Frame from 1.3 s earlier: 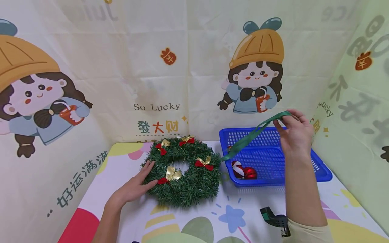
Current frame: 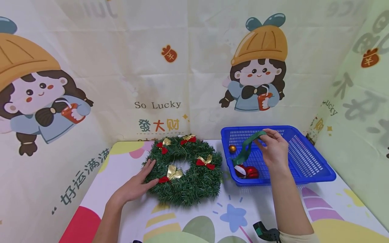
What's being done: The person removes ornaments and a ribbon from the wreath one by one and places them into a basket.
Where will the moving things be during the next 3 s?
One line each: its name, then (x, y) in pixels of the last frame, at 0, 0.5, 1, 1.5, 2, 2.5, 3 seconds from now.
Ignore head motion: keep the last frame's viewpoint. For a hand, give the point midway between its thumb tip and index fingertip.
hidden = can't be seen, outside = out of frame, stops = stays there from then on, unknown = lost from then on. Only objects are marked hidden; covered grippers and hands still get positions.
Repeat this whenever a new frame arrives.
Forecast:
green ribbon: (247, 146) (244, 149) (244, 153) (244, 158) (244, 161) (243, 163) (243, 165)
right hand: (263, 131) (255, 139) (251, 143) (248, 151) (247, 156) (247, 164) (245, 169)

